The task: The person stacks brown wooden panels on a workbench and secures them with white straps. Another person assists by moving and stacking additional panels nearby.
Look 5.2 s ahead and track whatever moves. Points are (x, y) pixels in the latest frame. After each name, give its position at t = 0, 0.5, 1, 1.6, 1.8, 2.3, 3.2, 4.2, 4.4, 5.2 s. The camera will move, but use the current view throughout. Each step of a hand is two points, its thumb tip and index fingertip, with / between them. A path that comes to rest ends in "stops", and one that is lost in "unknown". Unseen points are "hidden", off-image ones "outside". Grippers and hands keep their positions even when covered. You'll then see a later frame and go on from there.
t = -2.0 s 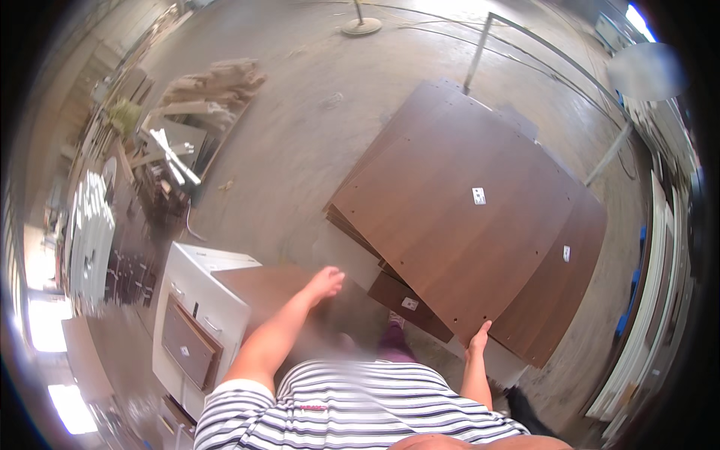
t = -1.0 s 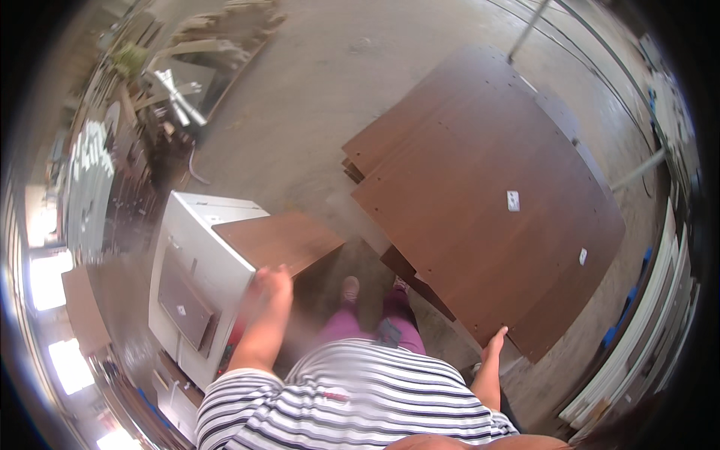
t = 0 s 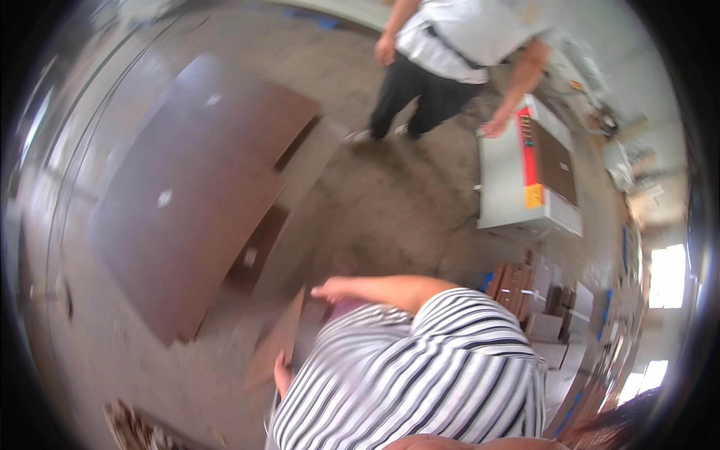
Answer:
large square brown panel: (180, 219) (180, 219) (180, 219) (180, 219) (180, 219) (180, 219) (177, 193) (255, 102) (264, 99) (235, 109)
small brown rectangular panel: (279, 343) (345, 231) (383, 185) (424, 144) (440, 127) (507, 70) hidden hidden hidden hidden
left hand: (281, 354)/(292, 351) (327, 275)/(344, 280) (290, 317)/(295, 313) (285, 309)/(288, 306) (280, 308)/(283, 306) (214, 343)/(220, 346) (185, 335)/(193, 328) (251, 191)/(262, 195) (281, 190)/(289, 199) (214, 235)/(224, 233)
right hand: (313, 291)/(331, 299) (355, 231)/(354, 233) (417, 175)/(417, 177) (464, 148)/(457, 148) (482, 158)/(464, 152) (322, 214)/(324, 220) (281, 180)/(283, 185) (365, 88)/(364, 92) (357, 95)/(358, 99) (275, 139)/(275, 133)

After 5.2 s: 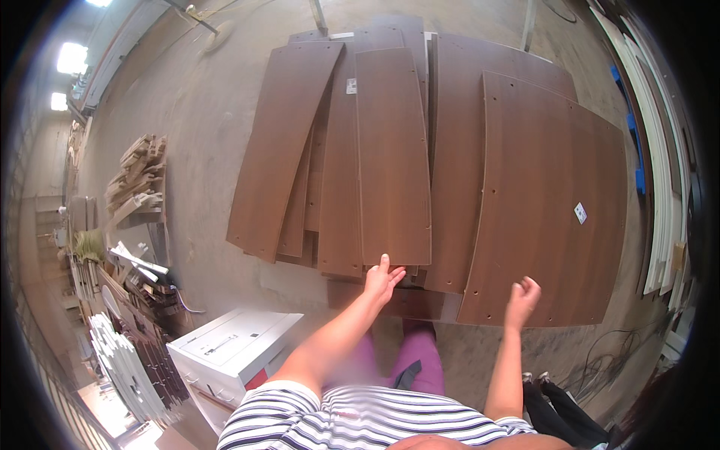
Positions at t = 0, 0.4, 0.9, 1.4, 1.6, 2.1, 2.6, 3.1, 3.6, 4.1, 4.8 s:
short narrow brown panel: (394, 155) (383, 146) (391, 102) stops
long wide brown panel: (285, 146) (285, 146) (304, 166) (291, 175) (282, 174) stops
long narrow labelled brown panel: (342, 169) (342, 169) (342, 169) (342, 169) (342, 169) (342, 169) (358, 172) (342, 178) (324, 190) stops
left hand: (385, 255)/(393, 258) (365, 243)/(377, 242) (267, 281)/(275, 274) (280, 261)/(291, 263) (298, 267)/(299, 269) (339, 271)/(347, 273) (364, 280)/(365, 278) (343, 285)/(345, 287) (335, 366)/(338, 364) (288, 414)/(291, 413) (250, 418)/(253, 421)
right hand: (520, 285)/(528, 279) (398, 222)/(412, 209) (304, 253)/(313, 237) (363, 234)/(363, 223) (421, 221)/(421, 207) (393, 299)/(392, 268) (405, 262)/(401, 261) (379, 295)/(383, 293) (414, 320)/(419, 318) (376, 313)/(380, 311) (293, 386)/(298, 378)

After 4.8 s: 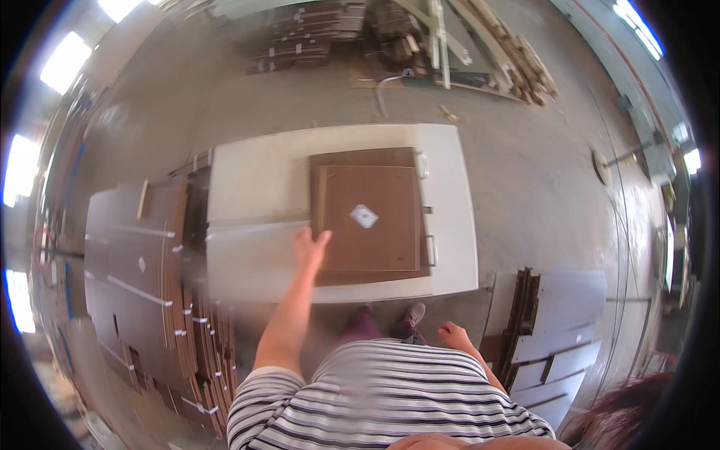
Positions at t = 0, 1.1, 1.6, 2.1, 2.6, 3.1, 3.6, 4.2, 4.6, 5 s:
white plastic strap: (259, 227) (398, 214) (371, 196) (356, 177) (361, 204) (376, 210) stops
left hand: (327, 233)/(310, 229) (343, 199)/(347, 200) (194, 181)/(189, 155) (227, 209)/(229, 190) (253, 204)/(258, 197) (310, 255)/(297, 253) (332, 255)/(314, 247) (327, 241)/(314, 228) (328, 219)/(323, 210) (319, 221)/(314, 202)
right hand: (440, 331)/(442, 331) (463, 199)/(466, 194) (478, 200)/(473, 210) (449, 197)/(450, 203) (437, 217)/(443, 206) (453, 253)/(458, 246) (456, 257)/(458, 252) (430, 268)/(432, 261) (452, 278)/(453, 275) (466, 288)/(466, 290)

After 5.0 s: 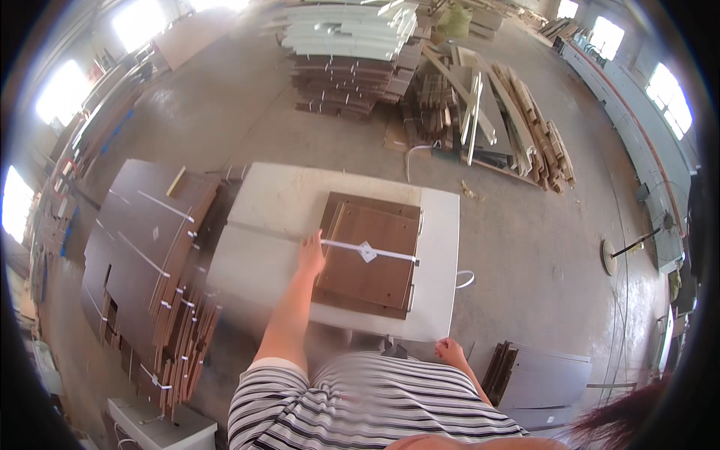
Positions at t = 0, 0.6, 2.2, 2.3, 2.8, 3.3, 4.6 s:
bundle of drilled brown panels: (368, 253) (336, 273) (165, 397) (162, 389) (176, 363) (177, 381) (184, 386)
white plastic strap: (368, 251) (341, 270) (185, 401) (183, 395) (198, 373) (201, 389) (203, 390)
left hand: (319, 250)/(320, 232) (294, 281)/(292, 263) (192, 421)/(183, 417) (187, 414)/(178, 410) (191, 393)/(186, 390) (199, 409)/(191, 402) (199, 405)/(193, 406)
right hand: (438, 344)/(439, 347) (439, 344)/(437, 348) (208, 332)/(211, 337) (208, 328)/(211, 336) (229, 312)/(234, 318) (228, 325)/(231, 327) (218, 331)/(230, 329)

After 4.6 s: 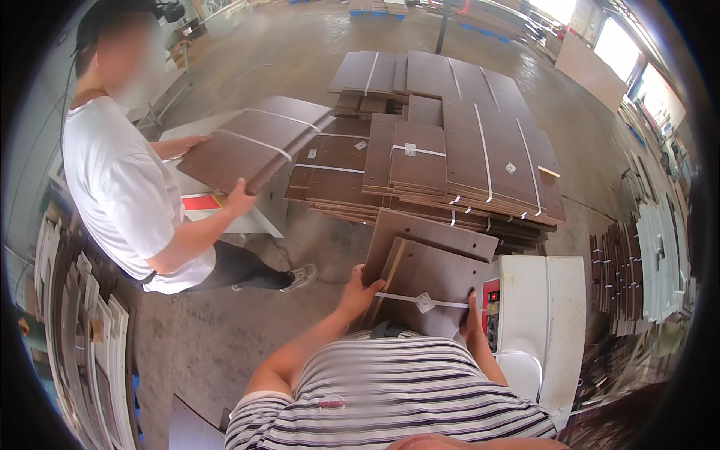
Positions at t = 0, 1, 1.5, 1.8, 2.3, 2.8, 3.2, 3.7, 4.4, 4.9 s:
bundle of drilled brown panels: (428, 281) (426, 285) (428, 284) (429, 283) (430, 285) (463, 309) (466, 310) (446, 293) (404, 272) (452, 227)
white plastic strap: (424, 301) (423, 303) (425, 306) (426, 306) (425, 306) (454, 329) (454, 330) (438, 315) (403, 282) (452, 234)
left hand: (380, 281)/(367, 267) (380, 283)/(365, 270) (382, 284)/(368, 271) (383, 283)/(369, 270) (385, 285)/(370, 265) (417, 310)/(416, 274) (420, 308)/(415, 284) (395, 301)/(386, 279) (359, 274)/(353, 265) (415, 213)/(406, 206)

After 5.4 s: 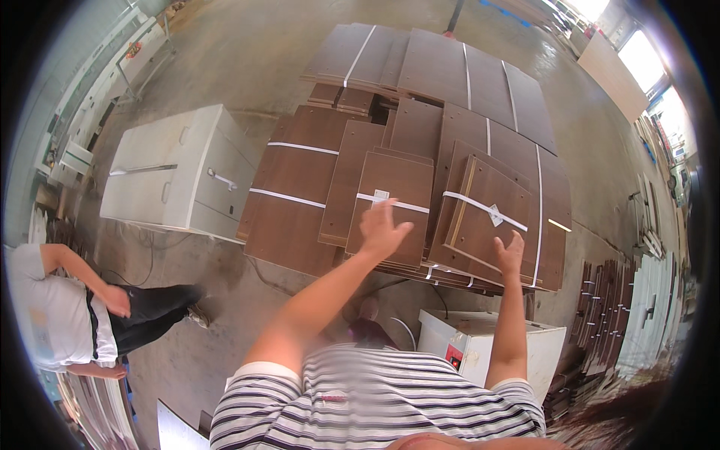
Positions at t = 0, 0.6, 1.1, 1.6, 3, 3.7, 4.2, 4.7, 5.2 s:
small strapped brown panel bundle: (393, 202) (384, 215) (277, 202) (306, 207) (303, 224) (285, 249) (297, 218) (289, 214) (287, 214)
left hand: (406, 228)/(389, 201) (358, 224)/(353, 224) (258, 216)/(257, 209) (290, 221)/(277, 200) (282, 235)/(279, 239) (266, 266)/(266, 267) (290, 240)/(289, 243) (282, 235)/(282, 241) (284, 248)/(277, 250)
right hand: (499, 241)/(515, 232) (397, 233)/(423, 221) (313, 248)/(321, 246) (353, 248)/(352, 251) (365, 262)/(366, 259) (372, 252)/(371, 254) (375, 254)/(375, 256) (366, 255)/(364, 256) (489, 245)/(508, 248)

